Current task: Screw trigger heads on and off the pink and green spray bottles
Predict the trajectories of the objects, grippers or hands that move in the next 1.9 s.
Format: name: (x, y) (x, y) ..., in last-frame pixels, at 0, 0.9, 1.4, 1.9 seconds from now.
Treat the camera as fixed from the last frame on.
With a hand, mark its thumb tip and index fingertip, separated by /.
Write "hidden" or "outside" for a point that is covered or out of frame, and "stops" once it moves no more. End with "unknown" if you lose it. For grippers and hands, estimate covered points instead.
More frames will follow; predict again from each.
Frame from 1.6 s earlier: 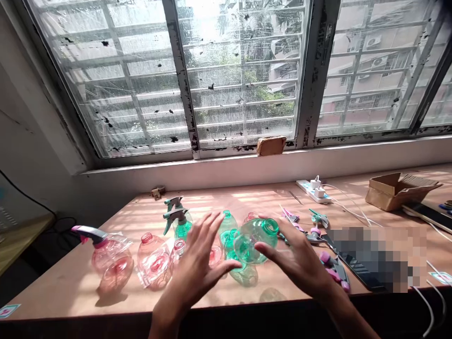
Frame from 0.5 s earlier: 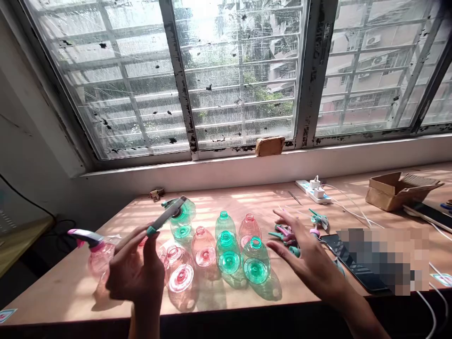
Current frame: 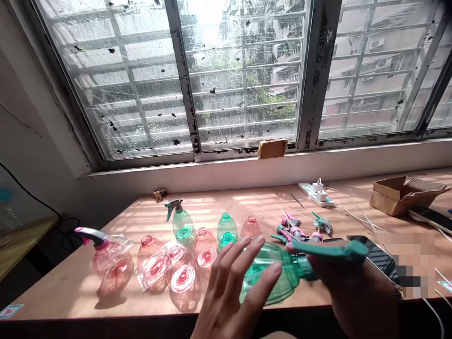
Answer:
green spray bottle: (270, 274) (181, 236) (170, 217) (192, 226)
green and grey trigger head: (326, 255) (391, 235) (302, 246) hidden
left hand: (282, 321)/(277, 268) (157, 246)/(170, 221) (183, 224)/(170, 213) (199, 235)/(179, 209)
right hand: (302, 256)/(297, 253) (382, 248)/(378, 237) (306, 241)/(288, 229) (172, 195)/(182, 208)

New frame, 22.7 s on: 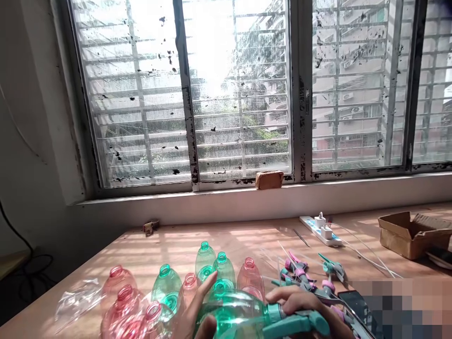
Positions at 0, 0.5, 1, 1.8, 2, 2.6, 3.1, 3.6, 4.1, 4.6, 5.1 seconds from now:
green spray bottle: hidden (240, 309) (240, 332) (289, 279) (280, 262) (268, 238) (262, 227) stops
pink spray bottle: (250, 276) (250, 276) (250, 276) (250, 276) (250, 276) (250, 276) (250, 276) (270, 287) outside outside (269, 327)
green and grey trigger head: hidden (313, 289) outside (317, 227) (297, 221) (271, 213) (259, 210) stops
pink and grey trigger head: hidden hidden hidden hidden outside outside outside outside (325, 335) (348, 329) (357, 324)

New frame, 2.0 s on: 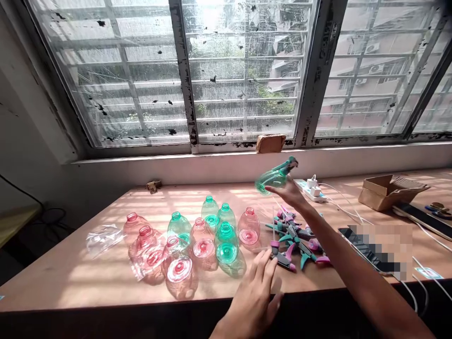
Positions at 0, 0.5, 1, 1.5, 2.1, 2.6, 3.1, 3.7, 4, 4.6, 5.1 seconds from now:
green spray bottle: (276, 208) (263, 193) (257, 186) stops
pink spray bottle: (249, 228) (249, 228) (249, 228) (271, 222) (266, 260) (269, 256) (263, 249) (263, 248) (266, 251) (268, 255) (269, 258)
green and grey trigger head: (297, 175) (268, 172) (255, 171) stops
pink and grey trigger head: (284, 259) (284, 259) (284, 259) (284, 259) (301, 254) (317, 250) (324, 248) (323, 248) (325, 250) (303, 255) (301, 255)
left hand: (277, 296)/(279, 259) (272, 287)/(272, 271) (276, 298)/(273, 270) (276, 295)/(266, 251) (253, 266)/(257, 248) (257, 265)/(256, 246) (242, 253)/(248, 243) (245, 256)/(245, 239) (256, 261)/(248, 242) (266, 276)/(246, 239) (252, 265)/(250, 241)

